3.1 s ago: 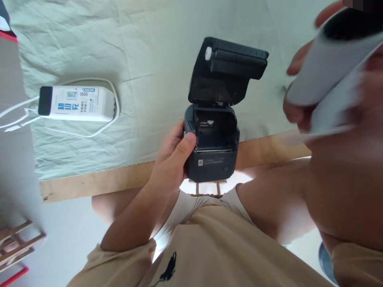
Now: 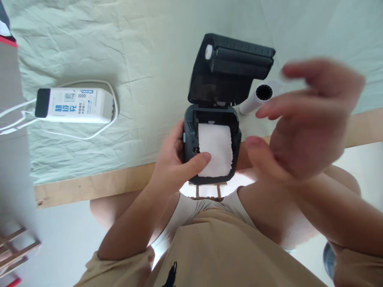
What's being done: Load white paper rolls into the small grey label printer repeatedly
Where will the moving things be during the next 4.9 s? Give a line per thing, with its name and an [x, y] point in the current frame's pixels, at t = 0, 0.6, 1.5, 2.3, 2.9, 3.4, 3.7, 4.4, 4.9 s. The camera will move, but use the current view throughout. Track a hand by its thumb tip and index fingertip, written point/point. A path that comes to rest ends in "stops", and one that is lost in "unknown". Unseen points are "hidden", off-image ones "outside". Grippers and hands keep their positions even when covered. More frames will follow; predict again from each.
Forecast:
white paper roll with wide core: [257, 98] [257, 98] [257, 98] [257, 98] [257, 98] [257, 98] [257, 98] [259, 97] [290, 96]
white paper roll with narrow core: [215, 139] [215, 162] [217, 164] [215, 162] [213, 135] [227, 136] [258, 111] [320, 61] [320, 61]
left hand: [215, 152]/[202, 121] [200, 142]/[198, 124] [179, 118]/[195, 123] [179, 118]/[192, 138] [183, 116]/[195, 127] [189, 127]/[204, 127] [193, 126]/[206, 126] [185, 120]/[200, 129] [190, 125]/[202, 128]
right hand: [209, 172]/[210, 162] [219, 141]/[225, 124] [222, 140]/[255, 151] [228, 143]/[268, 137] [238, 112]/[267, 124] [236, 139]/[230, 123] unknown

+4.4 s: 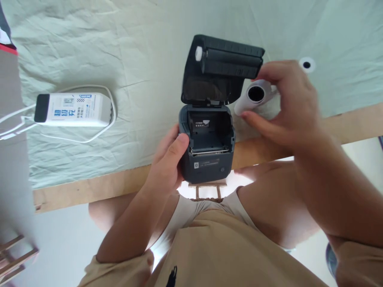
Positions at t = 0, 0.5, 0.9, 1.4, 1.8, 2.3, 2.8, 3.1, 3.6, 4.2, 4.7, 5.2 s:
white paper roll with wide core: [251, 98] [272, 97] [214, 132] [207, 138] [208, 138] [210, 148] [211, 162] [211, 161] [211, 161] [214, 149] [213, 137] [261, 113]
left hand: [181, 122]/[196, 130] [185, 126]/[198, 129] [184, 128]/[200, 130] [197, 138]/[199, 130] [210, 154]/[198, 130] [211, 146]/[198, 130] [198, 133]/[199, 130] [199, 133]/[197, 132] [169, 122]/[187, 130] [186, 123]/[194, 130] [197, 131]/[205, 129] [182, 128]/[198, 130]
right hand: [245, 109]/[247, 80] [243, 123]/[259, 97] [219, 127]/[220, 139] [212, 160]/[215, 165] [233, 147]/[231, 132] [244, 136]/[249, 75] [224, 137]/[213, 105] [218, 139]/[210, 104] [230, 137]/[225, 106] [233, 131]/[236, 123] [225, 127]/[215, 126] [249, 122]/[245, 87]

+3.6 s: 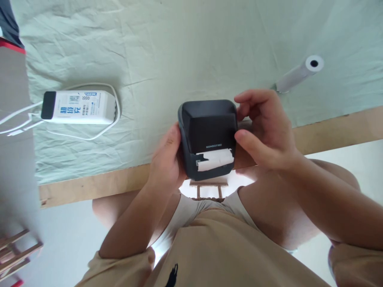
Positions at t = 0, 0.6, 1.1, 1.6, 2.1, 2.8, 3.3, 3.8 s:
white paper roll with wide core: [214, 159] [218, 147] [216, 135] [268, 110] [278, 98] [247, 99] stops
white paper roll with narrow core: [300, 74] [300, 74] [300, 74] [300, 74] [300, 74] [300, 74] [300, 80] [251, 129]
left hand: [172, 120]/[190, 128] [190, 121]/[197, 128] [201, 129]/[209, 127] [185, 126]/[201, 128] [189, 126]/[201, 128] [186, 126]/[201, 128] [188, 126]/[200, 128] [195, 133]/[201, 126]
right hand: [234, 135]/[229, 104] [238, 129]/[241, 121] [229, 126]/[219, 124] [255, 119]/[251, 83] [245, 109]/[254, 105] [293, 79]/[304, 48] [281, 91]/[290, 58] [235, 134]/[248, 136]

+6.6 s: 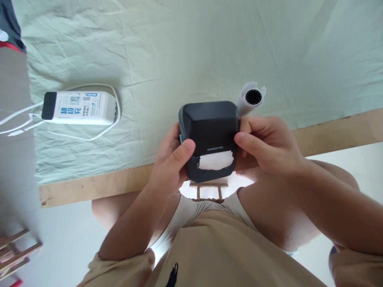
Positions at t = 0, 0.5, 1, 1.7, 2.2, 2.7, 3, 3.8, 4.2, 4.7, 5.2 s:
white paper roll with wide core: [250, 100] [250, 100] [250, 100] [250, 100] [250, 100] [249, 101] [250, 104] [252, 105] [249, 107] [251, 108] [241, 117]
white paper roll with narrow core: [215, 160] [213, 161] [215, 137] [231, 132] [308, 79] [303, 78] [298, 77] stops
left hand: [188, 131]/[194, 129] [179, 124]/[190, 135] [185, 122]/[193, 133] [196, 134]/[205, 126] [187, 135]/[200, 126] [190, 134]/[204, 129] [190, 135]/[205, 129] [190, 132]/[203, 130] [192, 132]/[205, 129] [191, 132]/[202, 129] [195, 131]/[203, 128]
right hand: [218, 143]/[252, 150] [220, 158]/[249, 137] [248, 119]/[284, 130] [236, 136]/[236, 107] [270, 95]/[288, 78] [241, 115]/[251, 89] [243, 115]/[239, 97] [241, 119]/[245, 87] [240, 121]/[242, 87] [240, 119]/[236, 100] unknown

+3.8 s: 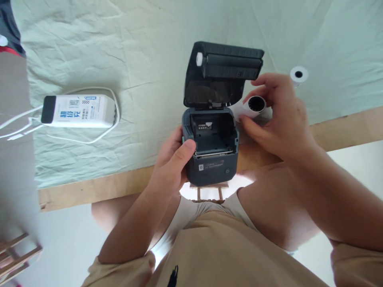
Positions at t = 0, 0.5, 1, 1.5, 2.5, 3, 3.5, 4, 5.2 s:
white paper roll with wide core: [250, 107] [247, 109] [249, 110] [239, 119] [212, 142] [211, 139] [213, 148] [213, 166] [208, 161]
left hand: [188, 135]/[202, 132] [191, 134]/[204, 131] [190, 134]/[201, 131] [194, 133]/[202, 130] [190, 135]/[201, 132] [216, 171]/[193, 117] [216, 170]/[193, 119] [200, 139]/[199, 122] [173, 121]/[188, 139]
right hand: [240, 120]/[243, 89] [239, 122]/[240, 89] [239, 121]/[234, 102] unknown

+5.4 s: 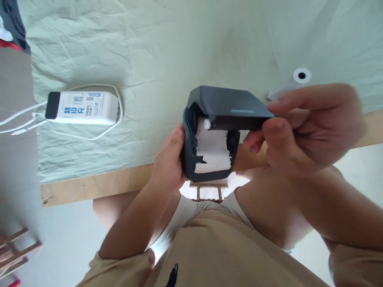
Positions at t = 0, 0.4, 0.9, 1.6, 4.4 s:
white paper roll with wide core: [211, 142] [213, 133] [330, 77] [248, 109] [248, 108]
white paper roll with narrow core: [291, 83] [291, 83] [291, 83] [291, 83] [217, 158]
left hand: [178, 120]/[194, 130] [179, 120]/[201, 127] [190, 123]/[206, 130] [177, 130]/[197, 131] [207, 152]/[195, 120]

